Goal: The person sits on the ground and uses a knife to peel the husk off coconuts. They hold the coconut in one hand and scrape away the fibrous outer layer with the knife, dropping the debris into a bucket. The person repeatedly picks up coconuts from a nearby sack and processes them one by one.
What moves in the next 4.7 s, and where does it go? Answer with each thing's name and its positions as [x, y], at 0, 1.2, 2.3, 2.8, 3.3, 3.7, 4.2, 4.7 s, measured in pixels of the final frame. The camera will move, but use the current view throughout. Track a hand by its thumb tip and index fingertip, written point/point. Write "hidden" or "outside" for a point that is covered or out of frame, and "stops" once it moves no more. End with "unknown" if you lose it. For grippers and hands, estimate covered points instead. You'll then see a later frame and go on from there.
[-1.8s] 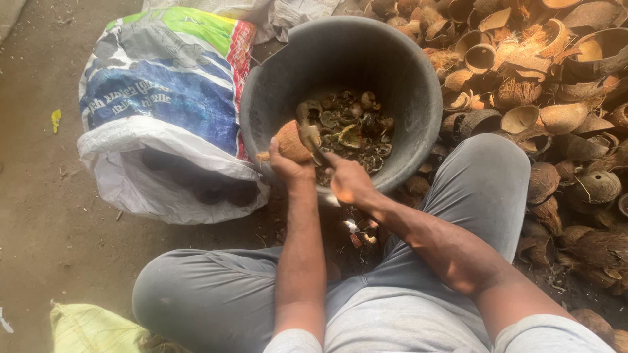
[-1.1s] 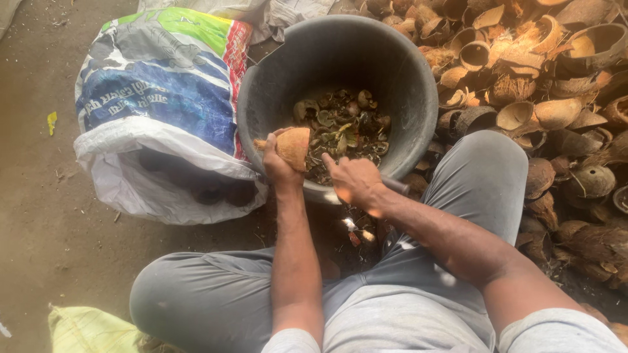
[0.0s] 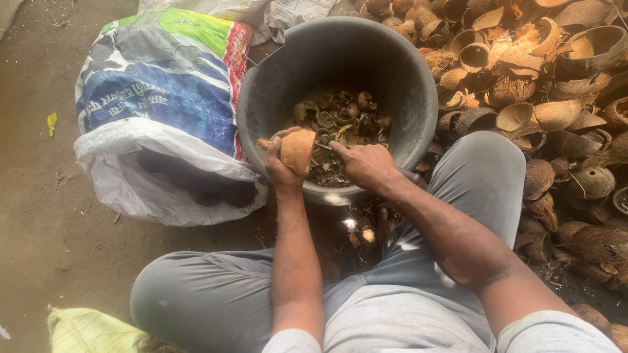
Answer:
dark-handled knife: [332, 149] [331, 148] [345, 146] [391, 176] [387, 183] [357, 143] hidden hidden
orange-brown coconut half shell with a tuft: [296, 150] [288, 147] [289, 152] [303, 162] [300, 151] [300, 133] [488, 69] hidden
left hand: [275, 139]/[289, 130] [264, 141]/[272, 126] [264, 147]/[276, 133] [284, 146]/[297, 140] [278, 138]/[290, 131] [299, 130]/[298, 118] [380, 133]/[377, 110] [131, 182]/[140, 180]
right hand: [344, 157]/[334, 140] [341, 156]/[332, 139] [354, 151]/[350, 138] [344, 173]/[335, 158] [344, 170]/[333, 152] [364, 149]/[370, 149] [353, 165]/[353, 163] [362, 167]/[362, 164]

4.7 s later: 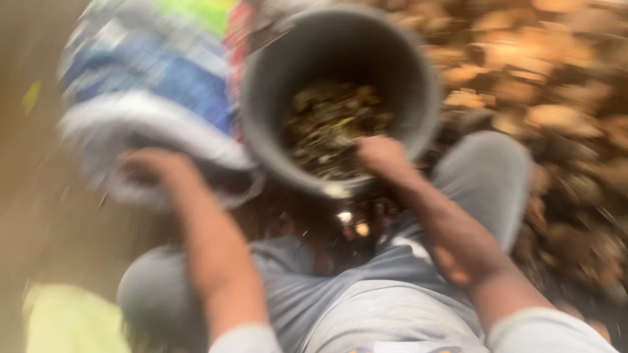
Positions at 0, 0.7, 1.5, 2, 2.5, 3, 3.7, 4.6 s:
dark-handled knife: hidden [338, 144] [335, 160] [330, 180] [343, 164] [336, 140] [322, 170] hidden
small coconut half shell with dark interior: hidden hidden [273, 152] [313, 155] [295, 147] [317, 144] [300, 146] [304, 133]
left hand: [124, 160]/[134, 158] [212, 176]/[231, 168] [239, 145]/[266, 129] [290, 138]/[305, 134] [284, 139]/[282, 123] [296, 131]/[312, 120] [280, 136]/[289, 127] [302, 128]/[290, 114]
right hand: [365, 160]/[365, 157] [344, 149]/[339, 133] [348, 177]/[336, 156] [335, 188]/[323, 181] [348, 178]/[343, 160] [334, 152]/[336, 123] [326, 180]/[323, 159] [350, 154]/[333, 135]

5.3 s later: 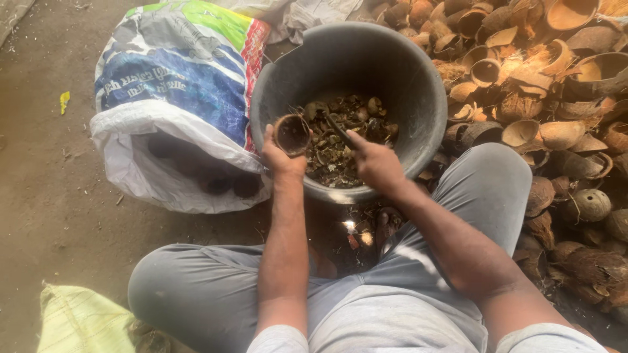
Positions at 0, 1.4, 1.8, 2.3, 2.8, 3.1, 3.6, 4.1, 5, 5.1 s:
dark-handled knife: [347, 139] [342, 153] [335, 144] [331, 175] [328, 185] [331, 184] [326, 181] [334, 183] [335, 170] [355, 164]
tan coconut shell fragment: hidden hidden [190, 143] [294, 158] [304, 159] [308, 157] [311, 155] [305, 154] [307, 150] [311, 150]
left hand: [267, 127]/[282, 118] [210, 166]/[215, 170] [194, 141]/[182, 136] [267, 143]/[287, 137] [293, 145]/[305, 142] [296, 143]/[306, 142] [303, 139]/[311, 143] [293, 134]/[301, 137] [285, 134]/[302, 132] [289, 132]/[305, 131]
right hand: [356, 149]/[347, 130] [344, 163]/[345, 148] [342, 154]/[339, 139] [347, 195]/[336, 172] [354, 202]/[333, 181] [344, 197]/[332, 176] [339, 197]/[331, 180] [336, 191]/[329, 175] [338, 186]/[332, 166] [347, 172]/[348, 152]

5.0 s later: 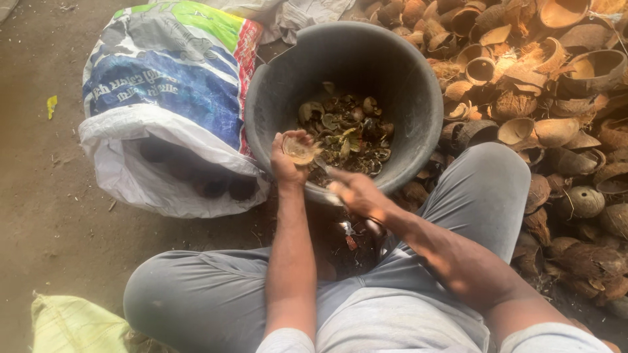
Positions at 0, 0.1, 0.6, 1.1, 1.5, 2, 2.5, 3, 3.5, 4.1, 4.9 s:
dark-handled knife: [328, 171] [347, 164] [343, 158] [327, 180] [323, 173] [328, 170] [322, 174] stops
tan coconut shell fragment: [299, 150] [304, 150] [319, 150] [303, 151] [307, 147] [303, 152] [302, 154] [305, 154] [306, 154] [305, 154] [299, 148]
left hand: [277, 134]/[295, 132] [281, 132]/[297, 132] [295, 130]/[312, 124] [295, 135]/[306, 129] [292, 139]/[297, 128] [292, 137]/[301, 129] [288, 147]/[295, 138] [292, 143]/[301, 133] [292, 148]/[300, 138] [292, 142]/[301, 135] [292, 146]/[299, 144]
right hand: [330, 186]/[325, 166] [339, 172]/[341, 152] [331, 164]/[332, 164] [337, 196]/[332, 175] [337, 190]/[329, 165] [342, 187]/[336, 166] [341, 194]/[328, 166] [333, 186]/[326, 170] [325, 187]/[328, 181] [332, 185]/[324, 176] [326, 185]/[318, 178]

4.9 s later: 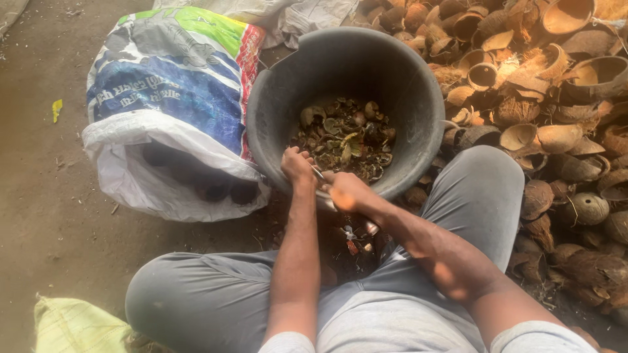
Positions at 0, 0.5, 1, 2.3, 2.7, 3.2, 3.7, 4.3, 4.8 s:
dark-handled knife: [321, 176] [377, 116] [476, 92] [253, 106] [237, 102] [222, 124] [198, 142] [203, 138] [205, 138]
tan coconut shell fragment: [297, 150] [292, 146] [412, 173] hidden hidden hidden hidden hidden hidden
round brown coconut shell: hidden hidden hidden hidden [464, 148] [533, 123] stops
left hand: [290, 148]/[297, 145] [276, 137]/[275, 126] [404, 164]/[411, 166] [255, 86]/[263, 87] [246, 86]/[253, 91] [225, 102]/[231, 107] [201, 116]/[203, 121] [206, 115]/[209, 119] [208, 115]/[211, 119]
right hand: [325, 186]/[317, 179] [373, 142]/[372, 129] [465, 102]/[464, 102] [435, 141]/[438, 125] [460, 159]/[465, 135] [409, 141]/[422, 118] [433, 181]/[448, 169] [419, 130]/[416, 127] [439, 176]/[444, 172]

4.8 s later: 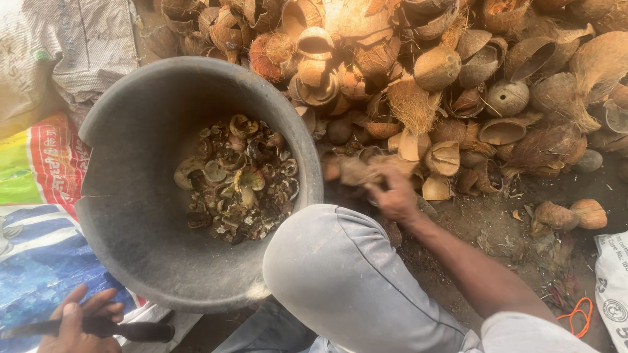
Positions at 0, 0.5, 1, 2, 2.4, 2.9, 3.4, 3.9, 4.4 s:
dark-handled knife: [88, 327] [107, 329] [179, 258] [212, 252] [207, 267] [218, 314] [232, 307] [227, 315] [225, 282]
hairy brown coconut shell cup: hidden hidden hidden hidden [118, 336] [134, 348] [159, 318] [158, 298] [134, 316]
left hand: [66, 307]/[80, 292] [76, 318]/[93, 294] [167, 250]/[178, 234] [149, 262]/[153, 262] outside/[119, 325] outside/[104, 334] [119, 343]/[127, 305] [120, 322]/[123, 298] [90, 339]/[95, 314]
right hand: [369, 182]/[372, 173] [459, 128]/[475, 112] [224, 274]/[201, 233] [216, 273]/[207, 242] [203, 288]/[193, 256] [235, 320]/[202, 307] [262, 301]/[224, 301] [238, 322]/[220, 301] [242, 293]/[221, 273]

